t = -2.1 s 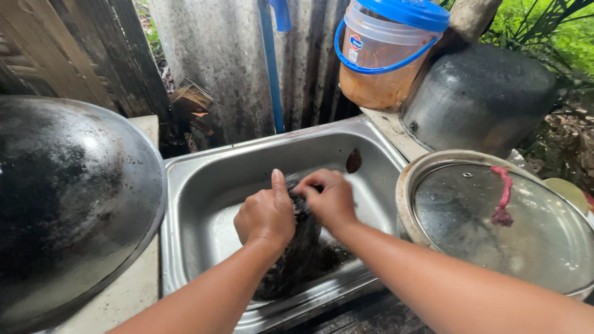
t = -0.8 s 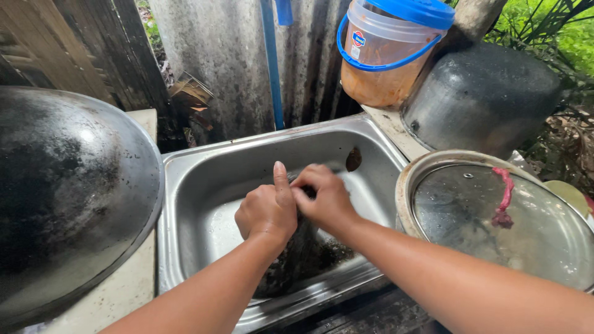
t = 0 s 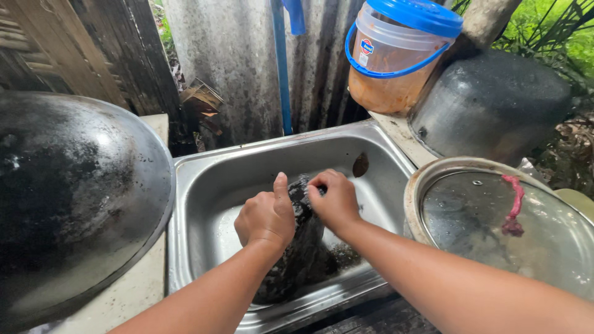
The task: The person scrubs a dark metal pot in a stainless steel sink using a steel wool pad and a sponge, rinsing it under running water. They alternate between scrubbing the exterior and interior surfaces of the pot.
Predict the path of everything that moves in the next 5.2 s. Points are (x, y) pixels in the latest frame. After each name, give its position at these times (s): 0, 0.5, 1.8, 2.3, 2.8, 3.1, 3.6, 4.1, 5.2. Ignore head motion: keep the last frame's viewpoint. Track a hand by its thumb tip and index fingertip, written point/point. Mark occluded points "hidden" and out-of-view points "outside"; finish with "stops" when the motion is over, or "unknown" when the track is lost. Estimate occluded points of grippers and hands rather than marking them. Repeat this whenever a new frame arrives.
dark soot-stained metal pot: (295, 249) (296, 254) (277, 240) (263, 241) (254, 235) (264, 237) (264, 236) (266, 236) (272, 237)
steel wool pad: (316, 190) (301, 203) (303, 204) (284, 218) (271, 231) (301, 228) (298, 219) (294, 201) (295, 199)
left hand: (279, 173)/(284, 210) (283, 172)/(288, 210) (270, 177)/(261, 205) (255, 179)/(249, 204) (236, 181)/(231, 202) (234, 186)/(231, 209) (235, 185)/(233, 208) (240, 182)/(238, 204) (249, 180)/(246, 202)
right hand: (304, 190)/(307, 190) (297, 195)/(300, 192) (292, 205)/(295, 201) (276, 211)/(280, 208) (270, 221)/(273, 220) (297, 214)/(301, 215) (299, 204)/(304, 208) (299, 191)/(303, 194) (295, 185)/(299, 185)

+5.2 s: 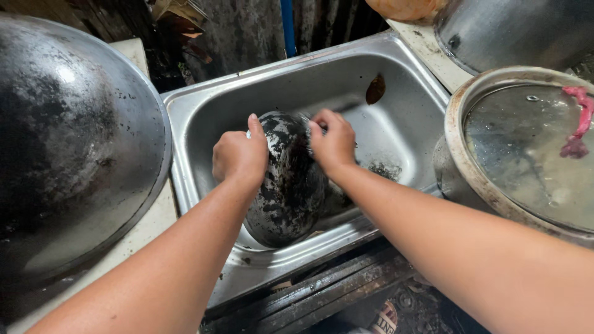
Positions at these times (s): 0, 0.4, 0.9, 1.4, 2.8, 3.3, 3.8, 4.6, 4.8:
dark soot-stained metal pot: (286, 180) (286, 182) (292, 183) (297, 180) (300, 192) (289, 164) (318, 99) (300, 129) (290, 140)
steel wool pad: (311, 135) (297, 131) (296, 121) (301, 116) (306, 113) (351, 164) stops
left hand: (253, 115)/(252, 142) (256, 117)/(255, 144) (266, 118)/(265, 150) (270, 119)/(271, 154) (273, 132)/(272, 166) (289, 90)/(290, 115) outside/(283, 16) (307, 42)/(317, 67) (316, 64)/(321, 82)
right hand: (308, 118)/(312, 118) (294, 126)/(303, 129) (300, 120)/(307, 120) (302, 116)/(309, 116) (311, 107)/(317, 109) outside outside (324, 2)/(302, 5) (326, 24)/(307, 33)

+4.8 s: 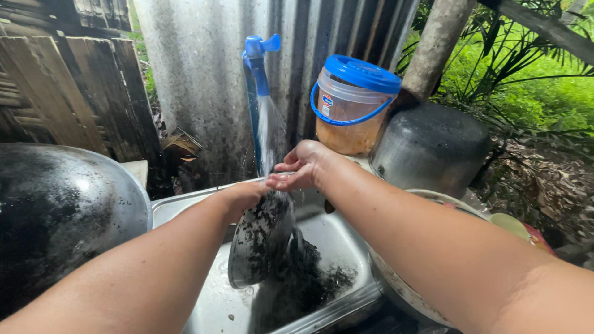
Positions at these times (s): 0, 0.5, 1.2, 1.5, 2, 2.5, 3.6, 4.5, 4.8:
dark soot-stained metal pot: (261, 238) (263, 244) (265, 220) (261, 243) (244, 266) (243, 266) (255, 272) (254, 268) (253, 267)
steel wool pad: (304, 258) (304, 258) (304, 258) (304, 258) (303, 249) (311, 253) (285, 225) (259, 221) (269, 220)
blue plastic tap handle: (269, 44) (269, 44) (265, 45) (258, 48) hidden hidden hidden hidden hidden
left hand: (280, 186)/(285, 196) (251, 180)/(248, 196) (275, 189)/(266, 198) (235, 185)/(227, 203) (225, 215)/(230, 234) (236, 226)/(231, 244) (249, 226)/(240, 244) (243, 219)/(244, 239) (241, 218)/(244, 241)
right hand: (286, 162)/(275, 167) (283, 174)/(271, 178) (249, 70)/(260, 33) (278, 100)/(288, 76) (311, 260)/(315, 240) (319, 265)/(321, 248) (279, 236)/(289, 216) (266, 229)/(273, 218) (266, 231)/(275, 224)

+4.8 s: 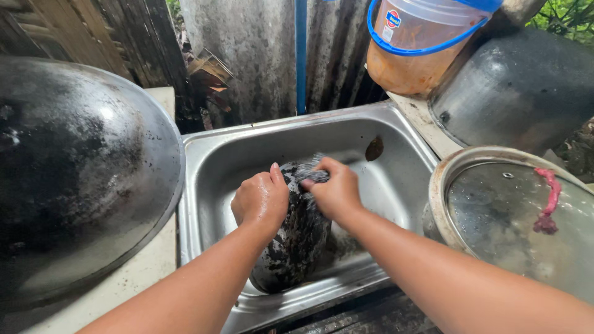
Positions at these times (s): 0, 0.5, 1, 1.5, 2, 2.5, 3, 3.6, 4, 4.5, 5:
dark soot-stained metal pot: (291, 230) (302, 228) (294, 227) (284, 214) (291, 214) (295, 210) (305, 220) (337, 208) stops
steel wool pad: (312, 173) (313, 170) (321, 226) (278, 259) (265, 249) (275, 254) (323, 243) hidden hidden hidden hidden
left hand: (275, 164)/(276, 190) (280, 161)/(279, 184) (272, 170)/(269, 170) (252, 191)/(265, 167) (251, 210)/(249, 185) (257, 206)/(253, 183) (265, 224)/(255, 192) (478, 133)/(459, 128) (555, 120)/(534, 116) (541, 122)/(519, 122) (471, 114)/(453, 113)
right hand: (303, 181)/(314, 174) (306, 180)/(318, 170) (311, 215)/(302, 214) (273, 265)/(277, 249) (264, 240)/(263, 222) (275, 245)/(272, 238) (329, 222)/(325, 214) (582, 175)/(592, 181) (580, 200)/(585, 201) (565, 190)/(576, 194) outside

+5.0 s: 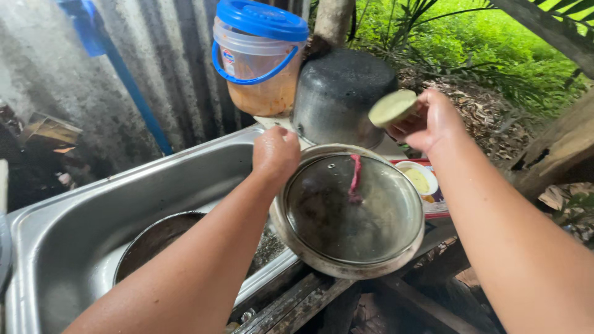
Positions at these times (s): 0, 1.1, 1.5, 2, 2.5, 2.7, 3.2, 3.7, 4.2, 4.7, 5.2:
dark soot-stained metal pot: (165, 250) (171, 258) (178, 260) (191, 256) (185, 258) (182, 261) (174, 257) (176, 255) (176, 257) (188, 257) (200, 242)
round yellow-green sponge: (393, 109) (187, 229) (200, 278) (189, 289) (178, 299) (181, 221) (225, 267) (208, 283) (176, 294) (202, 300) (163, 237)
left hand: (290, 134)/(284, 134) (149, 278)/(119, 246) (140, 280)/(130, 241) (153, 265)/(144, 241) (142, 256)/(132, 250) (148, 271)/(138, 246) (138, 253)/(126, 250) (128, 248)/(117, 258) (127, 250)/(113, 262) (158, 266)/(141, 244) (172, 259)/(154, 248)
right hand: (419, 99)/(409, 100) (202, 240)/(202, 221) (213, 280)/(219, 272) (164, 270)/(160, 263) (183, 285)/(188, 281) (200, 218)/(204, 214) (229, 253)/(231, 253) (207, 279)/(215, 268) (189, 294)/(184, 292) (205, 291)/(207, 290) (177, 235)/(177, 232)

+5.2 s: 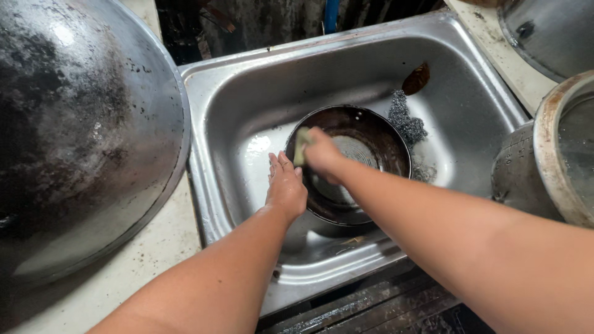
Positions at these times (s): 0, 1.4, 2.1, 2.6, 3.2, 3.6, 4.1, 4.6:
dark soot-stained metal pot: (349, 165) (306, 182) (301, 182) (303, 183) (304, 184) (308, 184) (301, 180) (324, 160)
round yellow-green sponge: (303, 146) hidden (316, 225) (302, 231) (329, 201) (348, 181) (372, 156) (343, 100)
left hand: (298, 171)/(278, 151) (294, 227)/(304, 165) (288, 226)/(305, 164) (286, 224)/(310, 164) (280, 217)/(312, 165) (344, 237)/(311, 187) (357, 222)/(347, 211) (327, 74)/(320, 100)
right hand: (305, 145)/(303, 141) (324, 199)/(327, 180) (324, 228)/(336, 222) (322, 227)/(322, 223) (334, 220)/(334, 213) (360, 218)/(356, 210) (382, 141)/(380, 153) (369, 134)/(354, 83)

